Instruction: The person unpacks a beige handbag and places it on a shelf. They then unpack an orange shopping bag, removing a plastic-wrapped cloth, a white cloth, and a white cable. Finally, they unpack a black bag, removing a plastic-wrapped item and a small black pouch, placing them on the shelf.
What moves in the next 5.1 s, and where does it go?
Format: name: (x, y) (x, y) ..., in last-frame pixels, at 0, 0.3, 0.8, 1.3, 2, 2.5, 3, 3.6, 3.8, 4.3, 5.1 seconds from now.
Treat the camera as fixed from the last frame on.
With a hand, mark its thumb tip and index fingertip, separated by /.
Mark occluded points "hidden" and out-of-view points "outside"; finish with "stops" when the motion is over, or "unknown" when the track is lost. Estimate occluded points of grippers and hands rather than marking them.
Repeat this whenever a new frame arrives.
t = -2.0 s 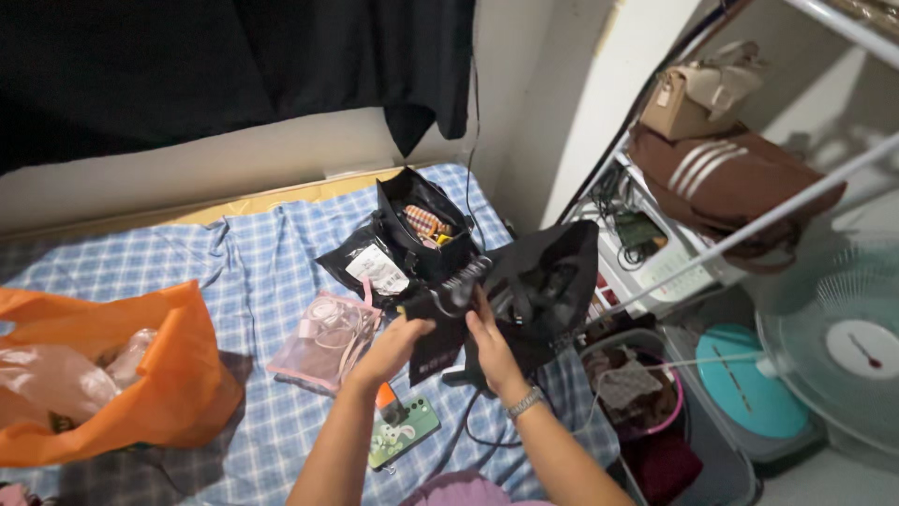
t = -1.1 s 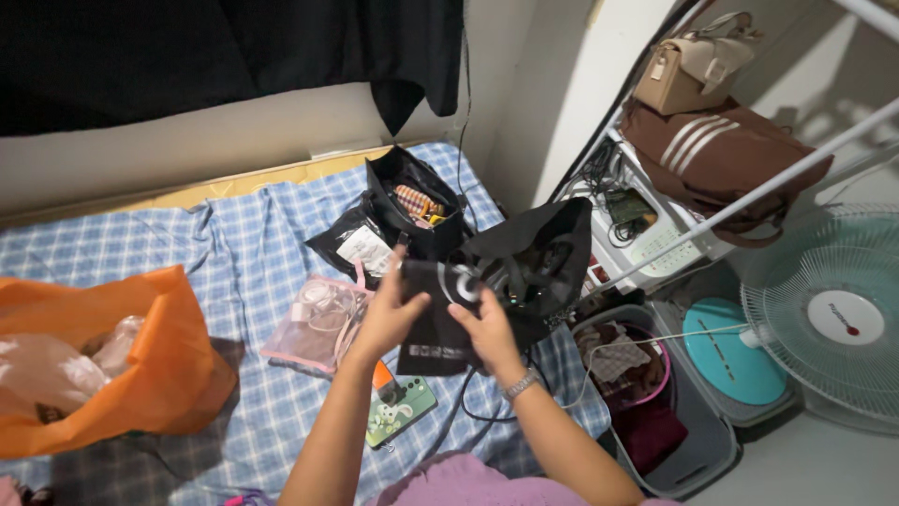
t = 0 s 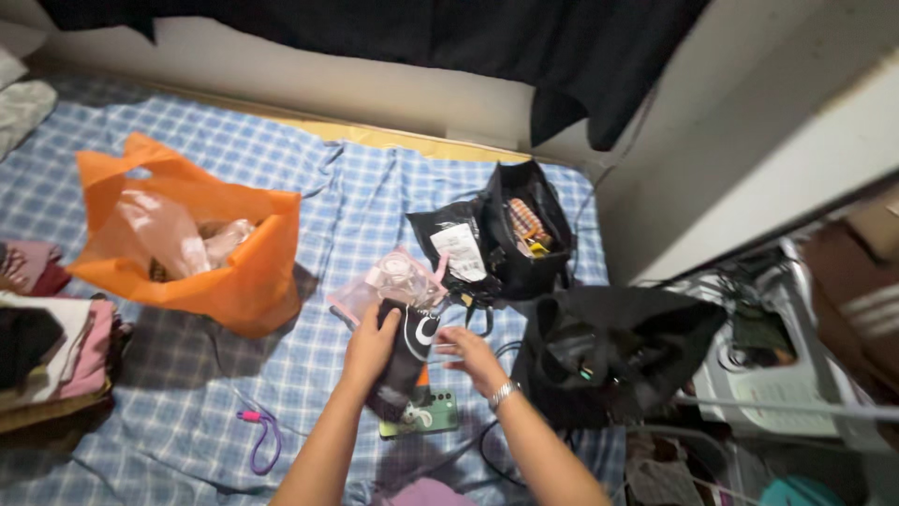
small black pouch with white crescent logo: (403, 358) (392, 355) (377, 324) (382, 341) (410, 381) (404, 385) (335, 360) (255, 374) (240, 370) (280, 370) (267, 382)
black plastic mailer bag with white label: (449, 247) (449, 247) (455, 239) (446, 237) (410, 301) (403, 307) (323, 292) (237, 333) (226, 340) (231, 338) (341, 313)
left hand: (397, 314)/(390, 308) (389, 311)/(372, 304) (366, 297)/(356, 294) (380, 289)/(379, 287) (422, 320)/(397, 296) (390, 311)/(389, 289) (331, 276)/(335, 268) (231, 268)/(281, 280) (213, 267)/(270, 274) (283, 273)/(324, 292) (318, 355)/(323, 277)
right hand: (451, 335)/(443, 335) (474, 292)/(473, 295) (476, 271)/(475, 276) (464, 228)/(461, 219) (409, 313)/(393, 305) (401, 323)/(382, 312) (372, 321)/(378, 304) (347, 317)/(353, 300) (358, 305)/(366, 288) (344, 316)/(341, 296) (427, 304)/(428, 295)

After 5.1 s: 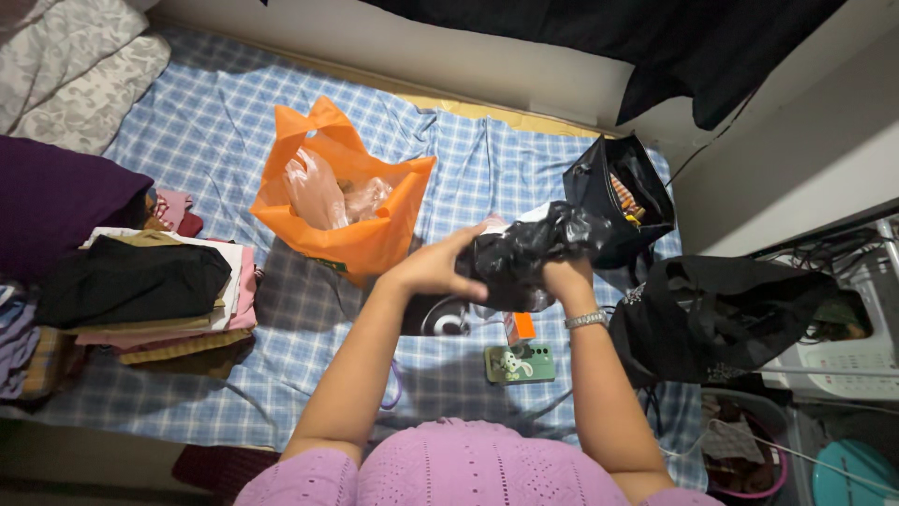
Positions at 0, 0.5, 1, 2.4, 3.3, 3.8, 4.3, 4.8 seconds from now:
small black pouch with white crescent logo: (434, 316) (425, 297) (430, 301) (443, 298) (443, 297) (445, 285) (450, 283) (464, 297)
black plastic mailer bag with white label: (527, 256) (508, 240) (499, 242) (497, 217) (414, 239) stops
clear plastic wrapper: hidden hidden hidden (530, 252) (524, 249) (514, 234) (511, 235) (518, 243)
black padded garment with tag: hidden hidden hidden (532, 242) (527, 241) (506, 235) stops
left hand: (482, 295)/(480, 225) (453, 265)/(458, 230) (458, 266)/(452, 220) (467, 264)/(455, 198) (495, 263)/(481, 210) (455, 215)/(450, 220) (456, 209)/(452, 215) (480, 215)/(482, 227)
right hand: (544, 259)/(545, 251) (540, 253)/(545, 241) (532, 262)/(530, 247) (574, 235)/(566, 231) (579, 229)/(563, 220) (595, 232)/(600, 222) (548, 235)/(547, 228) (479, 287)/(495, 243)

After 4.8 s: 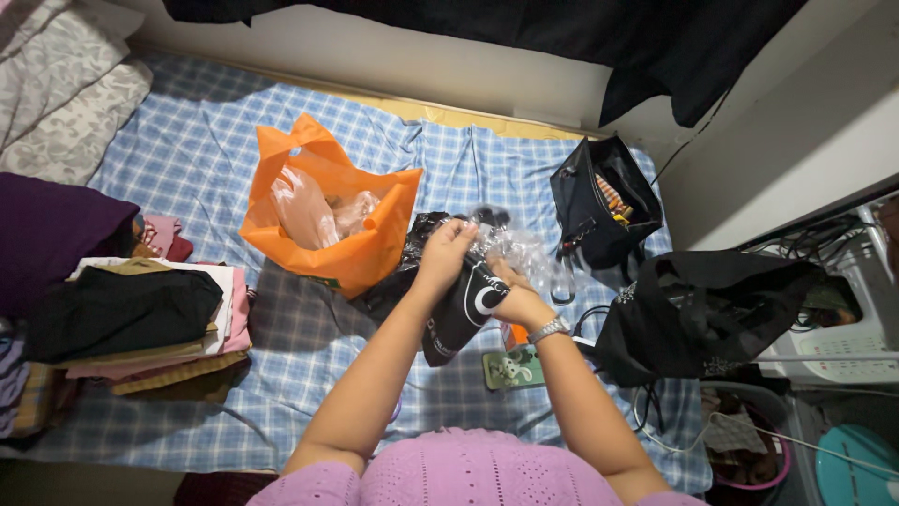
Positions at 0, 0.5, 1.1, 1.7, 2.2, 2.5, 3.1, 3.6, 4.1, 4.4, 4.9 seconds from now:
small black pouch with white crescent logo: (462, 309) (472, 320) (454, 306) (429, 300) (424, 310) (447, 327) (491, 329) (556, 379) (702, 494) (729, 497) (687, 469)
clear plastic wrapper: (513, 253) (522, 270) (504, 267) (465, 266) (467, 269) (502, 323) hidden hidden (786, 495) (807, 484) (763, 461)
black padded garment with tag: (496, 242) (517, 264) (512, 261) (536, 240) (572, 238) (549, 255) (556, 261) (667, 337) (823, 493) outside outside
left hand: (474, 227)/(476, 239) (491, 237)/(500, 243) (486, 245)/(446, 202) (425, 239)/(426, 203) (444, 245)/(450, 214) (478, 242)/(486, 247) (517, 250)/(514, 239) (622, 313)/(595, 322) (778, 488)/(796, 485) (798, 482)/(815, 477) (749, 453)/(764, 446)
right hand: (477, 298)/(490, 254) (485, 306)/(485, 286) (531, 264)/(524, 253) (584, 253)/(567, 221) (630, 249)/(618, 213) (605, 255)/(577, 229) (632, 285)/(586, 262) (709, 379)/(708, 356) outside outside outside

